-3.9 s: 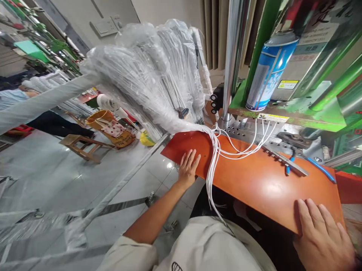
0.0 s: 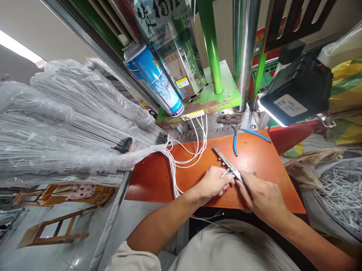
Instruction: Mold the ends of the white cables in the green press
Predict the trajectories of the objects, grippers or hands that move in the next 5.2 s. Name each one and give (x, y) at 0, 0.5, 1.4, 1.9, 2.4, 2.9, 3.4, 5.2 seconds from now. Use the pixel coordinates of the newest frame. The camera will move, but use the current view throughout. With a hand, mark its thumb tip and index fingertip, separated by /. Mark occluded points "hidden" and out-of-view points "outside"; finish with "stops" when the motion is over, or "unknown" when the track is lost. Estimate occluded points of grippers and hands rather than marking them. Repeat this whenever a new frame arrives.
left hand: (239, 174)/(234, 184) (234, 173)/(228, 182) (228, 163)/(225, 172) (218, 166)/(213, 174) (220, 163)/(215, 171) (220, 171)/(217, 175) (227, 178)/(222, 180) unknown
right hand: (239, 182)/(240, 181) (242, 181)/(239, 174) stops

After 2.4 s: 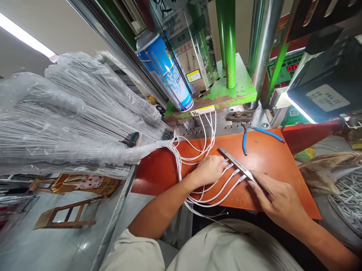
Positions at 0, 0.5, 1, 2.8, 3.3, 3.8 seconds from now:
bunch of white cables: (206, 147) (206, 147) (206, 147) hidden (207, 134) (205, 133)
bunch of white cables: (218, 190) (218, 190) (218, 191) hidden (211, 185) (211, 185)
left hand: (228, 162)/(223, 170) (228, 170)/(224, 174) (235, 177)/(229, 179) unknown

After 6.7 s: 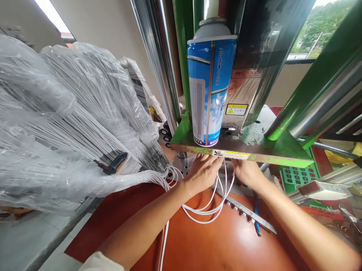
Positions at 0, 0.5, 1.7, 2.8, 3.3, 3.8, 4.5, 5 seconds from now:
metal jig bar with pins: (248, 212) (248, 212) (248, 212) hidden hidden (247, 219) (253, 250) (251, 251)
bunch of white cables: (218, 197) (211, 202) (217, 200) stops
left hand: (220, 166)/(225, 160) (218, 166)/(220, 162) (127, 261)/(143, 237) unknown
right hand: (229, 159)/(225, 155) (222, 166)/(220, 160) outside unknown

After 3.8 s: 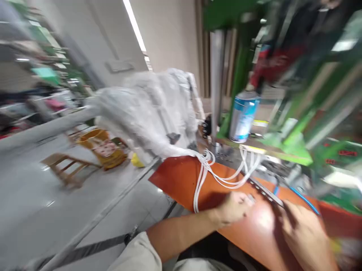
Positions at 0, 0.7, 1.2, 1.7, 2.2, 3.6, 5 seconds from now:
metal jig bar with pins: (267, 193) (266, 216) (264, 217) (267, 216) (267, 218) (266, 217) (258, 212)
bunch of white cables: (226, 211) (235, 223) (240, 223) (237, 227) (235, 227) (235, 224) (231, 227)
left hand: (261, 205)/(252, 214) (278, 227)/(263, 228) (282, 229)/(265, 232) (265, 211)/(253, 215) (267, 214)/(256, 218) (259, 205)/(253, 214) (259, 229)/(256, 232)
right hand: (280, 212)/(279, 206) (284, 241)/(278, 230) (281, 243)/(275, 237) (283, 242)/(278, 231) (285, 243)/(279, 233) (281, 247)/(276, 236) (277, 245)/(274, 240)

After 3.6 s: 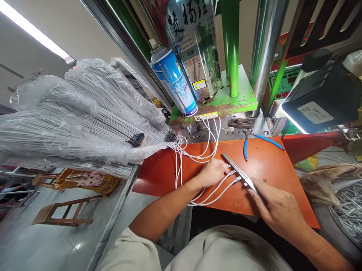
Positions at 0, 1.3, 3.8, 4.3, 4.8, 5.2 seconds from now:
metal jig bar with pins: (239, 172) (230, 169) (236, 175) stops
bunch of white cables: (210, 147) (210, 147) (205, 140) (208, 137) (206, 146) (204, 172)
bunch of white cables: (215, 191) (210, 194) (204, 188) stops
left hand: (229, 164)/(228, 175) (234, 186)/(233, 189) (211, 121)/(217, 129) (210, 122)/(216, 128) (209, 123)/(217, 131) (210, 165)/(219, 175)
right hand: (251, 193)/(247, 184) (247, 193)/(247, 188) (239, 145)/(236, 133) unknown

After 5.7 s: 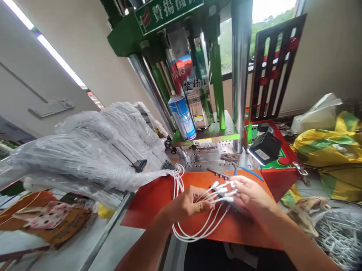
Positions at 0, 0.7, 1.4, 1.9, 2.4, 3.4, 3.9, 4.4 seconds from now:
metal jig bar with pins: (230, 201) (230, 201) (230, 201) (230, 201) (230, 201) (216, 154) hidden hidden
bunch of white cables: (206, 197) (232, 219) hidden hidden hidden hidden hidden hidden
bunch of white cables: (208, 224) (208, 224) (208, 224) (208, 224) (208, 224) (202, 175) (201, 165) (201, 166)
white plastic runner scrap: hidden (244, 211) (281, 221) (281, 225) hidden hidden hidden hidden
left hand: (209, 198)/(207, 207) (258, 222)/(254, 227) (252, 225)/(247, 244) (257, 245)/(244, 252) (247, 217)/(240, 226) (205, 186)/(210, 185) (209, 157)/(211, 157) (207, 155)/(207, 151)
right hand: (238, 182)/(231, 182) (250, 220)/(244, 208) (293, 233)/(288, 229) (292, 228)/(289, 226) (259, 240)/(254, 226) (227, 158)/(225, 158) unknown

